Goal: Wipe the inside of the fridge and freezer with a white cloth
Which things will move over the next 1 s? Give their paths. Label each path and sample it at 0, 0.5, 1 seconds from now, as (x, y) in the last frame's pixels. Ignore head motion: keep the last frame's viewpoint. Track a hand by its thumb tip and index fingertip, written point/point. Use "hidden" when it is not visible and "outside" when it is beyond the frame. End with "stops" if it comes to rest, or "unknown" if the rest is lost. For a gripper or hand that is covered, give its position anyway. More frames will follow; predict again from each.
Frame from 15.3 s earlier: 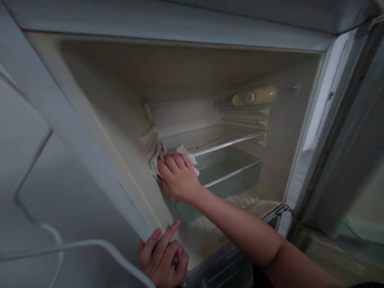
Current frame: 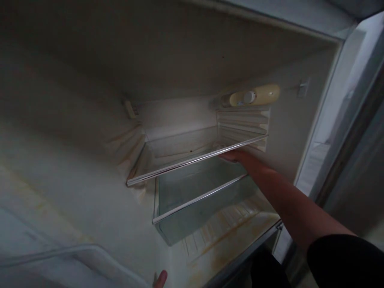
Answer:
white cloth: (220, 152) (216, 146) (248, 160)
right hand: (220, 153)/(219, 152) (217, 147)/(219, 147) (245, 169)/(243, 159)

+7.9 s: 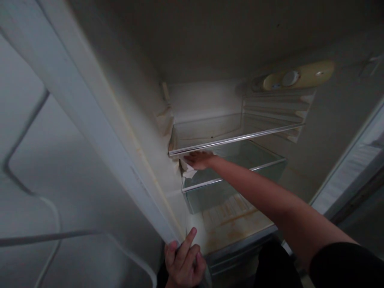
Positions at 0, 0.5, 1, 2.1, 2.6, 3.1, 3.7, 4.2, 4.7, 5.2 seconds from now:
white cloth: (189, 166) hidden hidden (242, 157) (195, 180) (255, 163) (218, 177) (195, 184) (185, 188) (190, 194)
left hand: (195, 250)/(201, 249) (196, 252)/(201, 250) (196, 252)/(202, 251) (198, 256)/(203, 255) (196, 255)/(200, 257) (199, 253)/(201, 257) (196, 254)/(199, 258) (196, 253)/(200, 256) stops

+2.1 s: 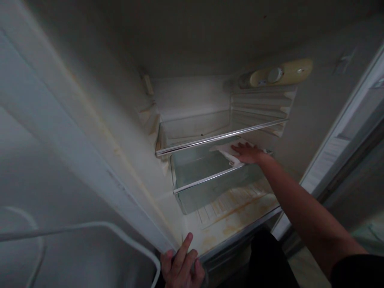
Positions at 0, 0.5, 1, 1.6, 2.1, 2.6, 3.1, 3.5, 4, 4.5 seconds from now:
white cloth: (233, 154) (187, 181) (245, 159) (210, 175) (187, 184) (177, 190) (182, 195) (191, 224) (248, 196) (234, 209)
left hand: (194, 259)/(199, 256) (192, 258)/(196, 259) (195, 256)/(197, 258) (192, 257)/(196, 260) (192, 255)/(196, 258) (193, 256)/(196, 257) (193, 253)/(197, 256) (193, 252)/(192, 255) (193, 249)/(194, 253) (194, 248)/(195, 256)
right hand: (229, 158)/(231, 147) (179, 196)/(179, 180) (244, 158)/(245, 153) (204, 184)/(207, 169) (182, 204)/(178, 186) (176, 206)/(163, 193) (180, 221)/(174, 202) (193, 247)/(187, 236) (250, 198)/(250, 192) (229, 221)/(229, 206)

